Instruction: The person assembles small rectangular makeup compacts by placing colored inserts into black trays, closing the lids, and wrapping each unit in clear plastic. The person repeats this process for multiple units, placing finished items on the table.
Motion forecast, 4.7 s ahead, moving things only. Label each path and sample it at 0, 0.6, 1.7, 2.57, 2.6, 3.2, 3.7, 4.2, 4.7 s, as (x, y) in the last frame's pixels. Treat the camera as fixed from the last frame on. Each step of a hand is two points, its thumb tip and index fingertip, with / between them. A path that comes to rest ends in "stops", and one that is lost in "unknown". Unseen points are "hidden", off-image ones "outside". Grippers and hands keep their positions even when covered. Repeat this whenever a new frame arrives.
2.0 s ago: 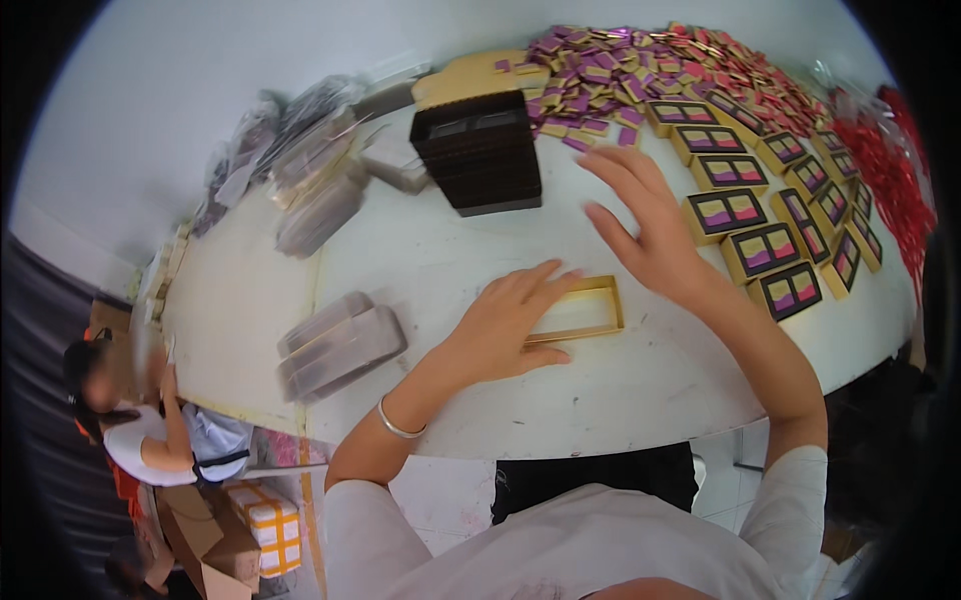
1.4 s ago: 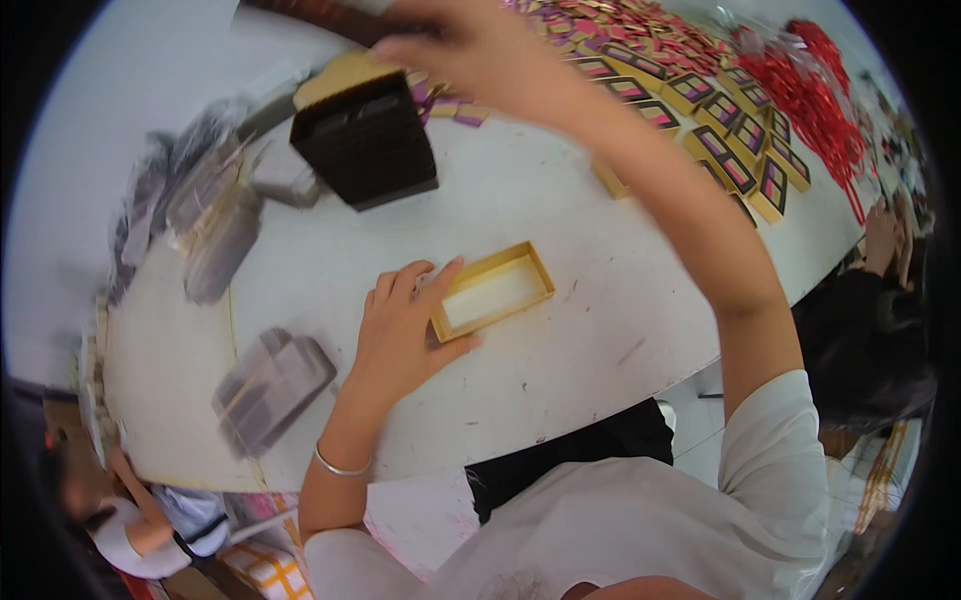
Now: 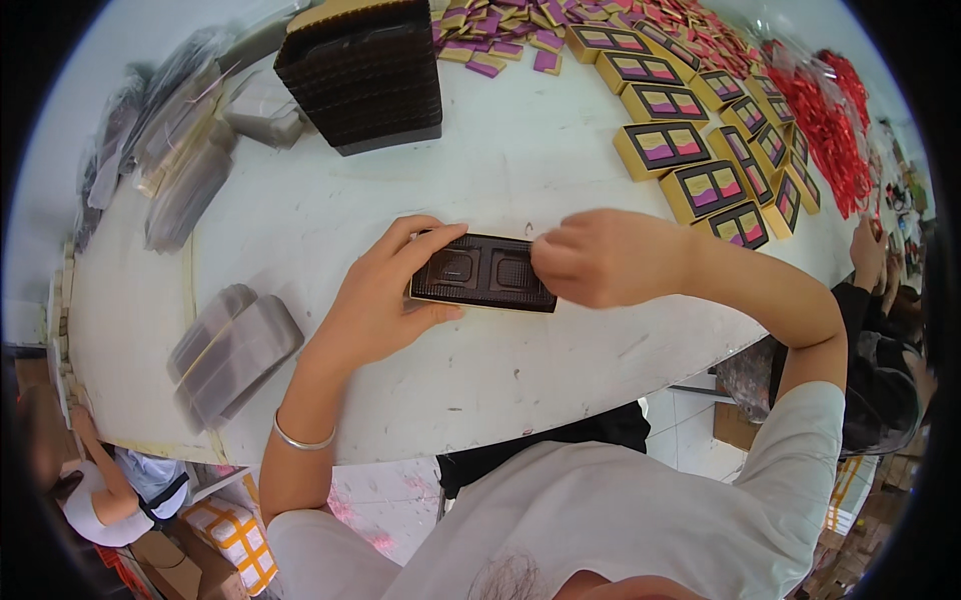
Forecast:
gold box base: (483, 277) (504, 270) (508, 251) (466, 282) (463, 284) (483, 306) (503, 285) (507, 257) (500, 249)
dark plastic tray: (483, 271) (505, 266) (507, 242) (463, 281) (460, 284) (484, 302) (503, 282) (507, 253) (500, 244)
purple and gold square: hidden (548, 60) (488, 288) (478, 271) (475, 272) (468, 291) (482, 269) (486, 261) (479, 260)
left hand: (460, 317)/(463, 234) (476, 316)/(469, 231) (486, 304)/(458, 222) (472, 315)/(458, 234) (469, 315)/(459, 233) (467, 339)/(448, 250) (475, 321)/(463, 231) (478, 311)/(470, 227) (470, 302)/(470, 229)
right hand: (576, 279)/(563, 266) (535, 67)/(544, 52) (504, 310)/(496, 269) (480, 291)/(484, 290) (480, 291)/(485, 292) (689, 59)/(684, 49) (711, 64)/(714, 65) (573, 266)/(551, 257) (539, 257)/(534, 251)

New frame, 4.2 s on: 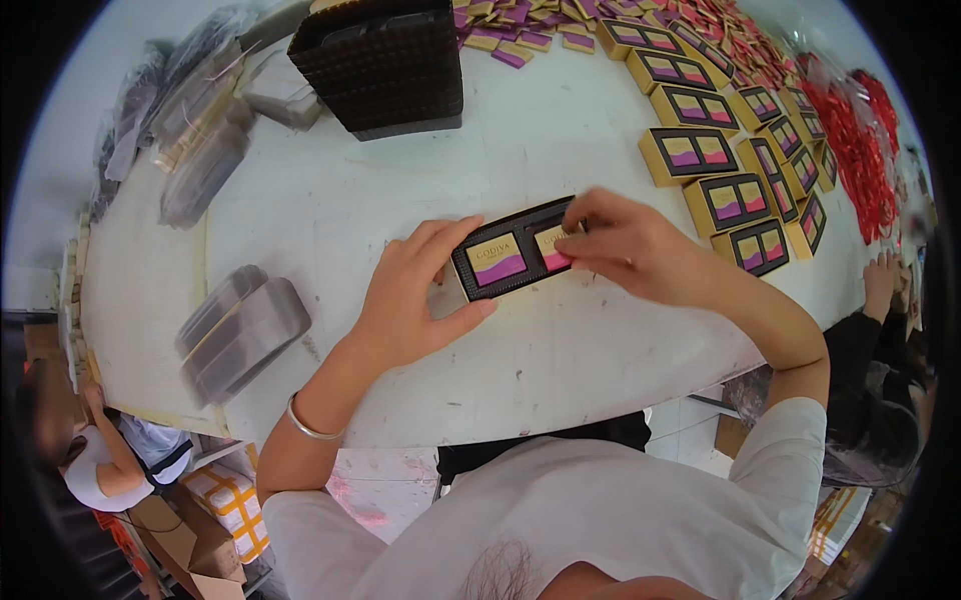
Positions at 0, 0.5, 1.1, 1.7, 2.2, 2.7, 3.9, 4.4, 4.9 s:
gold box base: (521, 252) (515, 246) (504, 274) (741, 298) (777, 256) (786, 251) stops
dark plastic tray: (521, 247) (515, 241) (505, 270) (747, 296) (780, 252) (789, 248) stops
purple and gold square: (495, 259) (487, 253) (493, 280) (755, 302) (768, 285) (781, 265) stops
pink and gold square: (554, 249) (539, 235) (563, 280) hidden hidden (795, 245) stops
gold box base: hidden hidden hidden hidden (92, 396) (92, 396) (515, 265) (520, 249) (534, 242)
purple and gold square: hidden hidden hidden hidden hidden hidden hidden (552, 108) (629, 115)
left hand: (485, 309)/(483, 223) (477, 299)/(482, 225) (477, 325)/(498, 276) (501, 363)/(513, 284) (519, 338)/(537, 282) (367, 232)/(356, 213) (487, 321)/(477, 238) (498, 300)/(466, 228) (376, 91)/(335, 26)
right hand: (585, 271)/(563, 260) (551, 258)/(546, 252) (554, 317)/(543, 260) (768, 337)/(773, 296) (801, 256)/(798, 221) (574, 266)/(554, 242) (550, 29)/(549, 21) (550, 120)/(556, 109) (649, 90)/(637, 107)

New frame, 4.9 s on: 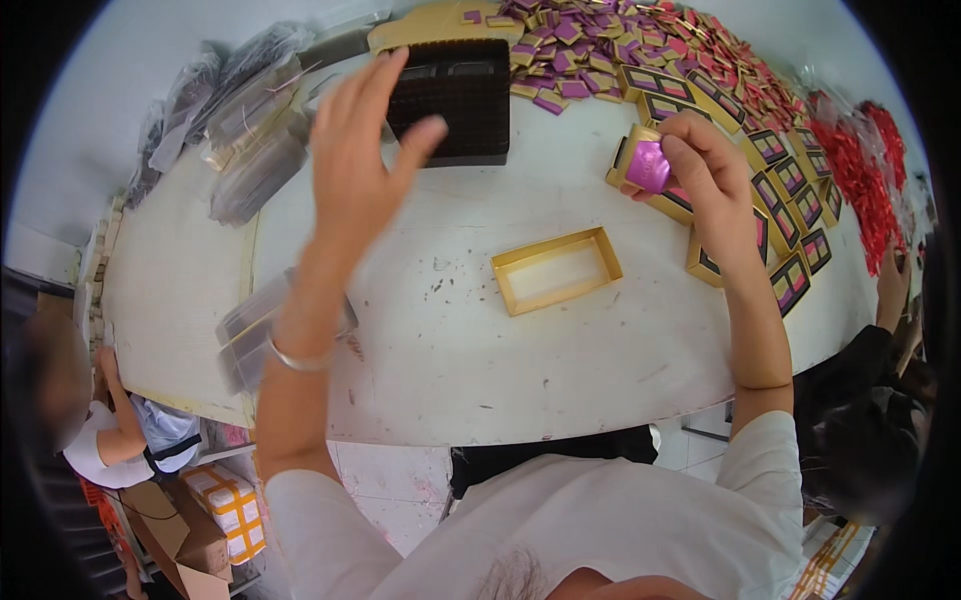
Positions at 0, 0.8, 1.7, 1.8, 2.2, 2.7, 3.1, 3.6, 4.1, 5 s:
gold box base: (556, 270) (556, 270) (553, 274) (549, 279) (539, 290) (554, 288) (563, 279) (543, 286) (546, 308) (561, 282)
purple and gold square: (646, 160) (705, 211) (643, 256) (646, 261) (637, 261) (627, 262) (536, 277) (526, 286) (525, 303) (539, 284)
dark plastic tray: (447, 66) (558, 212) (554, 272) (550, 277) (541, 286) (555, 285) (564, 278) (549, 280) (559, 292) (562, 276)
left hand: (441, 126)/(411, 65) (528, 206)/(560, 185) (513, 321)/(520, 242) (514, 323)/(523, 242) (510, 323)/(525, 243) (526, 330)/(528, 250) (545, 325)/(523, 233) (532, 324)/(522, 241) (528, 341)/(520, 263) (546, 324)/(533, 251)
right hand: (662, 141)/(652, 154) (692, 180)/(672, 128) (613, 302)/(590, 268) (609, 298)/(588, 268) (615, 290)/(583, 279) (592, 290)/(578, 243) (570, 304)/(550, 264) (548, 354)/(537, 290) (715, 76)/(722, 73) (597, 322)/(583, 293)

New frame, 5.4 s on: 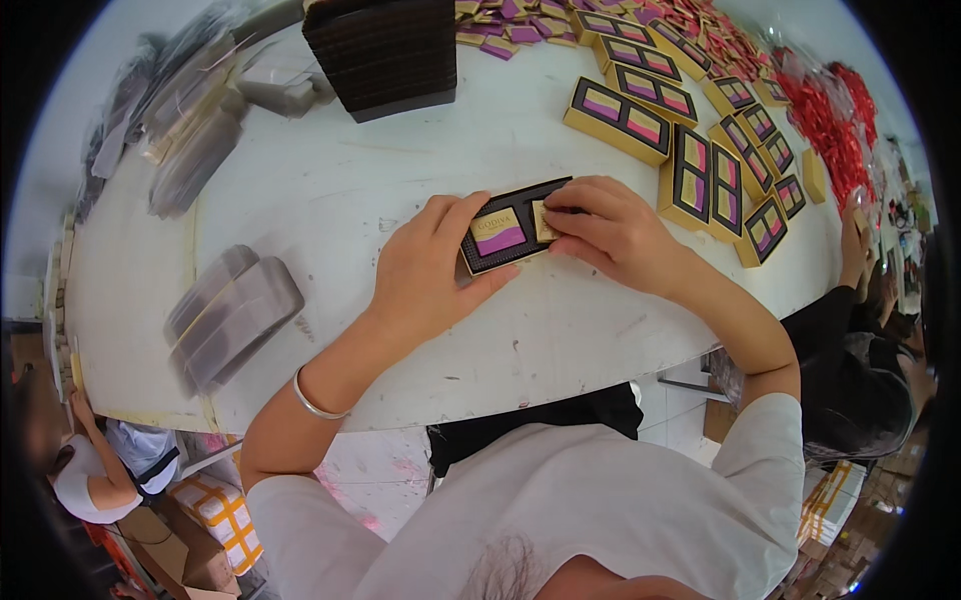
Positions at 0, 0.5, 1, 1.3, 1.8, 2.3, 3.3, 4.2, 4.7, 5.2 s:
gold box base: (521, 228) (524, 229) (531, 230) (592, 295) (761, 233) hidden hidden hidden hidden hidden
purple and gold square: (497, 231) (499, 235) (504, 232) (568, 290) (757, 222) hidden hidden hidden hidden hidden
dark plastic tray: (521, 223) (524, 225) (532, 226) (594, 293) (767, 231) hidden hidden hidden hidden hidden
pink and gold square: (545, 220) (551, 228) (547, 215) (618, 295) (778, 245) hidden hidden hidden hidden hidden
stack of flat clear plastic sleeves: (233, 318) (233, 318) (233, 318) (233, 318) (233, 318) (233, 318) (236, 330) (260, 323) (312, 346) (262, 404)
gold box base: hidden hidden hidden hidden hidden hidden hidden (125, 375) (125, 375) (265, 293)
left hand: (504, 272)/(484, 199) (511, 273)/(487, 201) (492, 270)/(481, 201) (514, 348)/(521, 248) (510, 324)/(511, 257) (511, 284)/(512, 262) (227, 363)/(210, 320) (278, 374)/(215, 307) (297, 405)/(257, 336) (253, 455)/(197, 408)
right hand: (561, 251)/(556, 223) (556, 266)/(549, 221) (540, 222)/(544, 210) (586, 337)/(592, 290) (767, 257)/(777, 232) (686, 188)/(687, 154) (510, 256)/(481, 234) (305, 340)/(288, 337) (435, 116)/(439, 105) (315, 307)/(295, 293)

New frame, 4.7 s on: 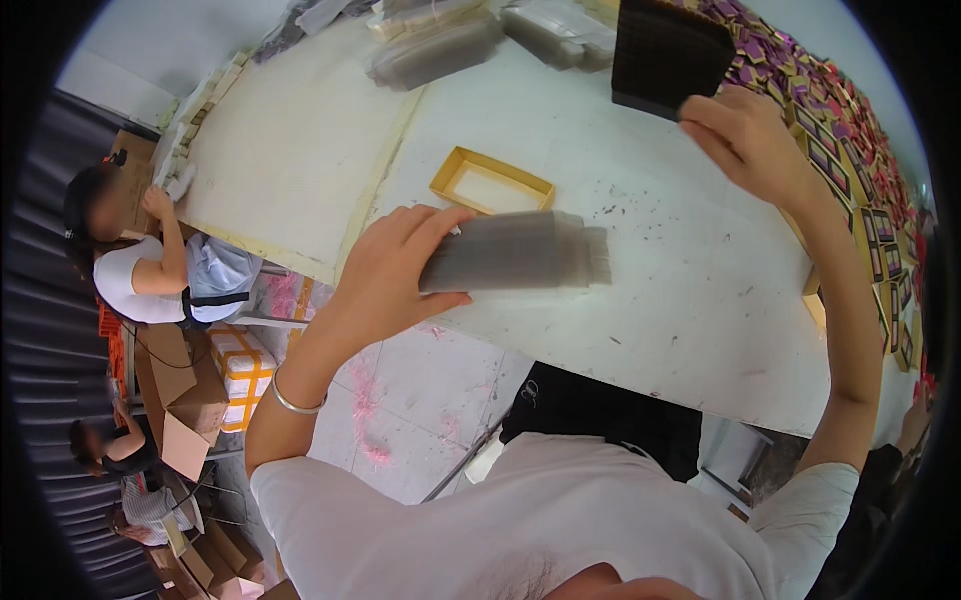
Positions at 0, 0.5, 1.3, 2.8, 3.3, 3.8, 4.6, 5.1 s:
stack of flat clear plastic sleeves: (514, 252) (431, 277) (524, 91) (543, 91) stops
gold box base: (493, 184) (481, 189) (775, 276) (753, 278) (737, 269) (725, 271) (734, 269) (732, 258)
dark plastic tray: hidden hidden (690, 24) (761, 272) (741, 265) (729, 268) (735, 267) (733, 255)
left hand: (456, 298)/(468, 215) (384, 319)/(365, 244) (501, 75)/(491, 25) (681, 286)/(725, 241) (680, 286)/(725, 230) (672, 278)/(725, 232) (686, 303)/(711, 231) (687, 292)/(706, 224)
right hand: (693, 132)/(700, 126) (511, 226)/(499, 206) (754, 102)/(753, 67) (774, 340)/(776, 302) (761, 326)/(756, 296) (752, 321)/(739, 310) (728, 109)/(729, 107) (742, 182)/(734, 159)

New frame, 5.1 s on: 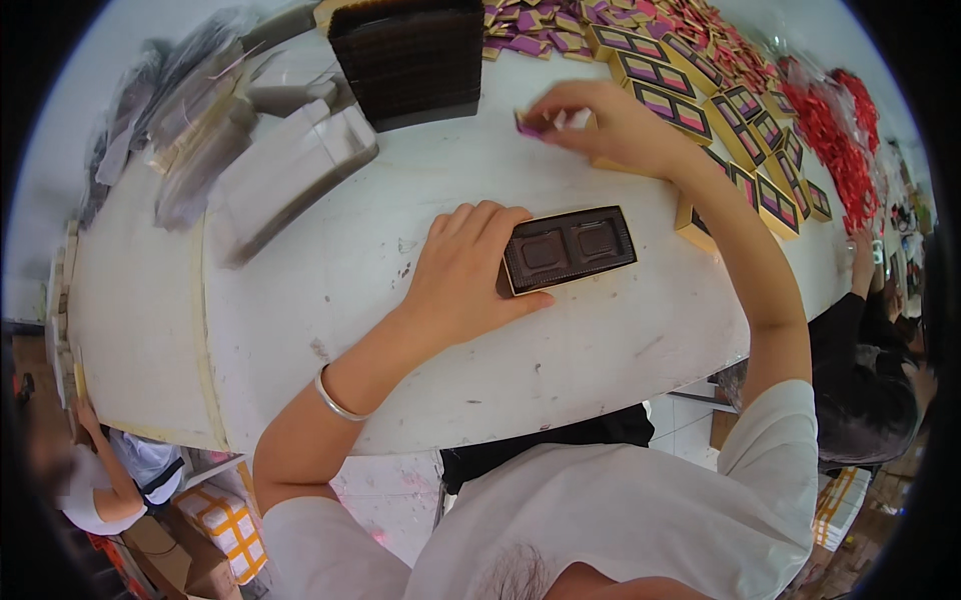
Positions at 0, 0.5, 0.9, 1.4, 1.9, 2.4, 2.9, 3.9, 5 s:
gold box base: (569, 252) (547, 260) (582, 241) (574, 250) (581, 245) (578, 263) (579, 263) (605, 265) (605, 265)
dark plastic tray: (569, 247) (549, 255) (585, 237) (575, 250) (581, 243) (577, 258) (578, 260) (602, 260) (602, 260)
purple and gold square: (532, 124) (538, 252) (550, 245) (538, 261) (549, 249) (549, 259) (553, 262) (571, 263) (571, 263)
pink and gold square: hidden hidden hidden hidden (654, 165) (600, 252) (604, 253) (641, 256) (641, 256)
single clear plastic sleeve: hidden hidden hidden hidden hidden hidden hidden (189, 87) (570, 143)
left hand: (539, 301)/(527, 222) (532, 299)/(521, 227) (534, 307)/(516, 215) (533, 330)/(525, 239) (536, 306)/(532, 220) (542, 298)/(542, 218) (547, 305)/(546, 224) (188, 166)/(274, 148) (565, 275)/(562, 171)
right hand: (555, 149)/(536, 129) (546, 273)/(547, 265) (581, 108)/(576, 106) (687, 44)/(686, 37) (666, 167)/(646, 159) (604, 240)/(601, 230) (597, 256)/(598, 235) (642, 205)/(648, 154) (598, 173)/(627, 157)

